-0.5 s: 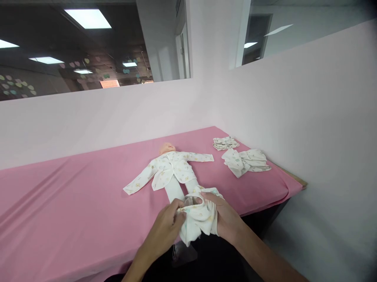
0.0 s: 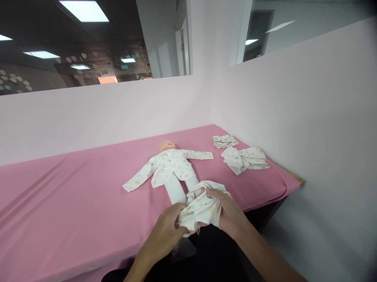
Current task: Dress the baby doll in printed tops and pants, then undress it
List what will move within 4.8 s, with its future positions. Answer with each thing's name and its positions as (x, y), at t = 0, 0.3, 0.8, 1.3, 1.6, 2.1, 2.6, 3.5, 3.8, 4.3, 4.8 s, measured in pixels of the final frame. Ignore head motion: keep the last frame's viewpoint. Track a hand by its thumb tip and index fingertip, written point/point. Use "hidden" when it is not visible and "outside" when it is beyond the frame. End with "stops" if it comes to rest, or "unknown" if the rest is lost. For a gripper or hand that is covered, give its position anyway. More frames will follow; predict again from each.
white printed baby pants: (203, 208) (210, 211) (203, 228) (200, 231) (200, 230) (198, 230) (206, 223) (208, 203) (211, 203) (206, 212) (215, 203)
left hand: (185, 226)/(190, 212) (180, 216)/(188, 211) (176, 223)/(184, 204) (197, 202)/(205, 202) (197, 198)/(206, 195) unknown
right hand: (205, 189)/(204, 188) (214, 202)/(213, 199) (201, 227)/(197, 220) (205, 223)/(206, 232) (202, 227)/(210, 243) (205, 215)/(205, 226) (218, 199)/(211, 198) unknown

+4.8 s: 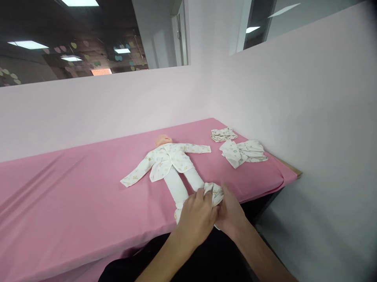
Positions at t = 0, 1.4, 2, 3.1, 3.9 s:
white printed baby pants: (212, 196) (203, 210) (197, 204) (194, 206) (188, 217)
left hand: (212, 207)/(212, 201) (202, 195)/(210, 194) (196, 192)/(206, 184) (180, 207)/(183, 198) (176, 213)/(174, 219)
right hand: (216, 182)/(209, 186) (208, 192)/(215, 196) (215, 200)/(206, 198) (220, 184)/(214, 179) (189, 205)/(190, 201)

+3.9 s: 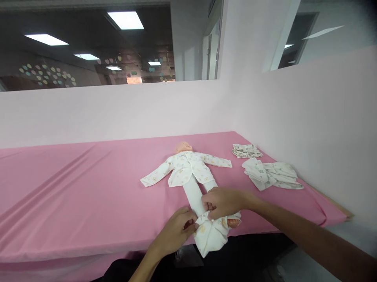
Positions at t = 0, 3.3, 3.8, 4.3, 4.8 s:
white printed baby pants: (211, 232) (219, 196) (215, 200) (216, 200) (218, 202)
left hand: (198, 223)/(195, 229) (178, 155)/(182, 156) unknown
right hand: (212, 219)/(214, 215) (210, 167)/(208, 170) (204, 185)/(203, 188) (211, 169)/(207, 166) (220, 176)/(220, 177)

